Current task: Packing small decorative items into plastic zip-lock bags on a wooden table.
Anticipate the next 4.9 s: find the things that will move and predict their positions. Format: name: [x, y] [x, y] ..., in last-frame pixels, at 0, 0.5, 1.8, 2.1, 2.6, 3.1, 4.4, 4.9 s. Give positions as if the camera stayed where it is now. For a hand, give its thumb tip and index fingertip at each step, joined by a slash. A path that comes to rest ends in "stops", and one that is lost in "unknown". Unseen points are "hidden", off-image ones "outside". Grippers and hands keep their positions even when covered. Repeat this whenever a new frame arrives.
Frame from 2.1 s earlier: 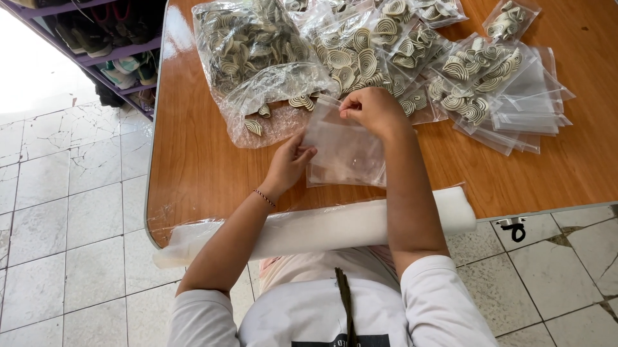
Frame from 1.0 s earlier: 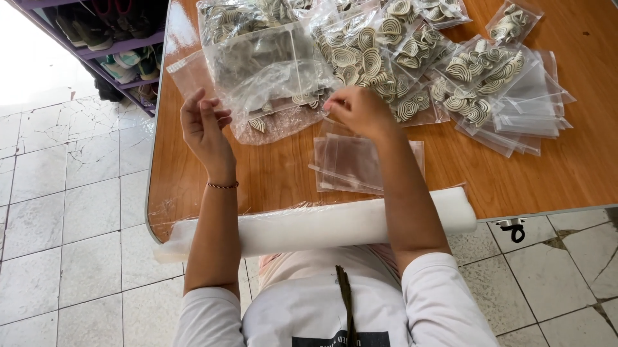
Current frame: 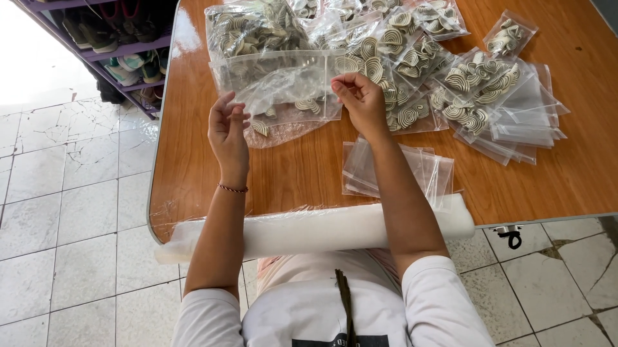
long clear plastic bag: [285, 87] [296, 95] [305, 96] [303, 93] [286, 84] [275, 90] [274, 90] [281, 96]
left hand: [235, 108]/[231, 96] [255, 112]/[232, 90] [206, 106]/[220, 102] [221, 106]/[215, 86] [262, 121]/[243, 97] [280, 121]/[282, 115] [274, 119]/[279, 110] [280, 122]/[282, 118]
right hand: [335, 84]/[334, 80] [350, 78]/[343, 79] [377, 68]/[369, 72] [367, 70]/[358, 73] [318, 92]/[321, 90] [280, 128]/[278, 113] [283, 125]/[283, 111] [289, 127]/[296, 127]

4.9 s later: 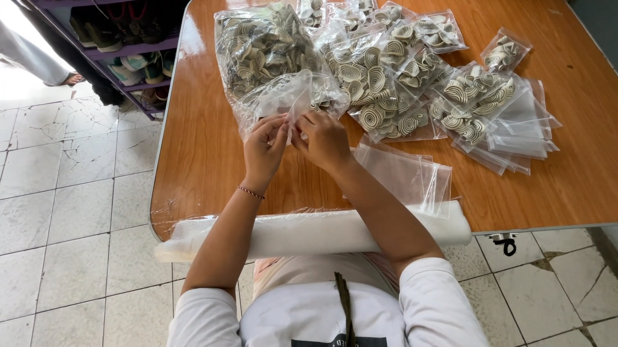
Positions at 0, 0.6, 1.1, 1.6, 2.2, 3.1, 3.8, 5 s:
long clear plastic bag: [288, 99] [293, 102] [291, 102] [288, 95] [289, 100] [297, 110] stops
left hand: [286, 125]/[288, 120] [289, 129]/[294, 122] [286, 134]/[289, 124] [284, 132]/[296, 130] [285, 131]/[294, 134] [292, 141]/[301, 134] [293, 139]/[298, 142] [288, 146]/[288, 155]
right hand: [294, 130]/[301, 131] [294, 132]/[303, 129] [290, 137]/[294, 134] [291, 132]/[297, 127] [299, 133]/[299, 132] [300, 141]/[304, 140] [297, 146]/[307, 143] [295, 152]/[300, 149]

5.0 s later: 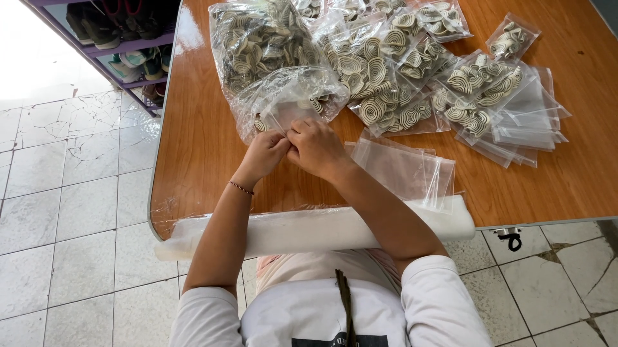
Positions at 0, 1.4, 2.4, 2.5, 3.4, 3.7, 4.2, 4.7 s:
long clear plastic bag: [293, 108] [296, 107] [263, 93] [262, 91] [283, 81] [281, 80] [280, 86] [283, 87]
left hand: [286, 142]/[286, 151] [295, 143]/[296, 151] [290, 130]/[272, 122] [286, 130]/[269, 111] [248, 113]/[254, 105] [245, 111]/[250, 104] [240, 110]/[247, 104] [240, 112]/[248, 103]
right hand: [293, 148]/[298, 145] [297, 149]/[303, 148] [298, 120]/[309, 132] [302, 117]/[312, 130] [329, 89]/[340, 90] [330, 90]/[337, 92] [325, 100]/[332, 98] [326, 97]/[333, 98]

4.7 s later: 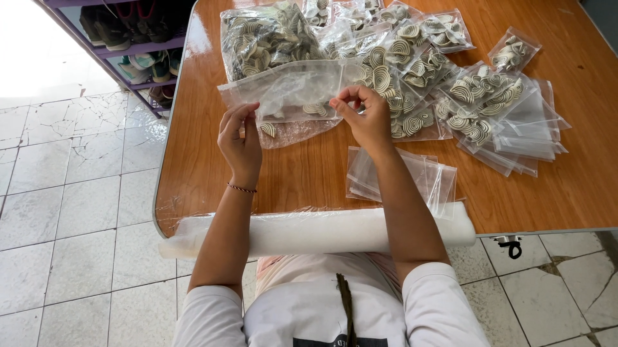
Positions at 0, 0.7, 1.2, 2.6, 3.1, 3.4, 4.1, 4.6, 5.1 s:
long clear plastic bag: [292, 90] [290, 90] [293, 91] [292, 129] stops
left hand: [249, 113]/[257, 104] [248, 112]/[257, 105] [251, 112]/[258, 107] [277, 129]/[277, 120] [275, 127]/[274, 124] [279, 128]/[280, 125] [284, 135]/[281, 128] [283, 132]/[281, 131] [281, 129]/[286, 124]
right hand: [332, 101]/[339, 101] [332, 103]/[336, 102] [335, 102]/[336, 96] [300, 124]/[305, 121] [297, 128]/[299, 126] [298, 129]/[303, 129] [297, 130]/[309, 130] [295, 129]/[300, 129] [293, 132]/[295, 129]

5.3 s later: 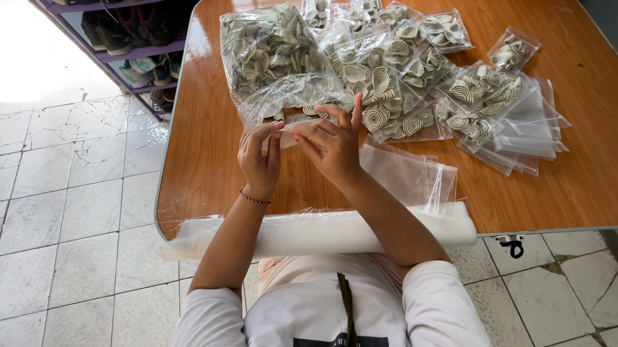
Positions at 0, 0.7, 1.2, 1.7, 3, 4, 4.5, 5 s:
long clear plastic bag: [292, 131] [290, 131] [298, 118] [296, 118] [306, 102] [322, 100] [313, 104] [311, 111]
left hand: [277, 131]/[279, 125] [276, 128]/[276, 125] [280, 132]/[283, 129] [285, 139]/[284, 135] [284, 133]/[269, 121] [277, 128]/[279, 116] [274, 134]/[276, 119] [265, 129]/[267, 114]
right hand: [293, 134]/[293, 131] [293, 134]/[295, 131] [310, 122]/[316, 117] [305, 124]/[311, 125] [331, 105]/[348, 109] [369, 84]/[376, 95] [360, 96]/[367, 105] [356, 100]/[363, 106]

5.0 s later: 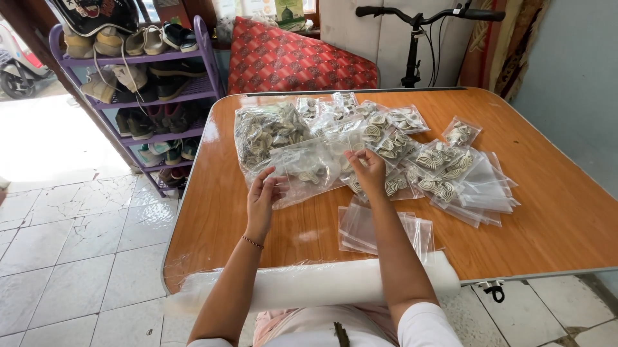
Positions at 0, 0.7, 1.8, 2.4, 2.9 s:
long clear plastic bag: [309, 165] [306, 155] [305, 155] stops
left hand: [270, 180]/[272, 167] [276, 171]/[278, 162] [268, 167]/[267, 159] [275, 169]/[272, 160] [279, 171]/[276, 165]
right hand: [346, 157]/[352, 161] [349, 146]/[352, 151] [343, 146]/[349, 153] [338, 148]/[346, 157] [335, 149]/[344, 158]

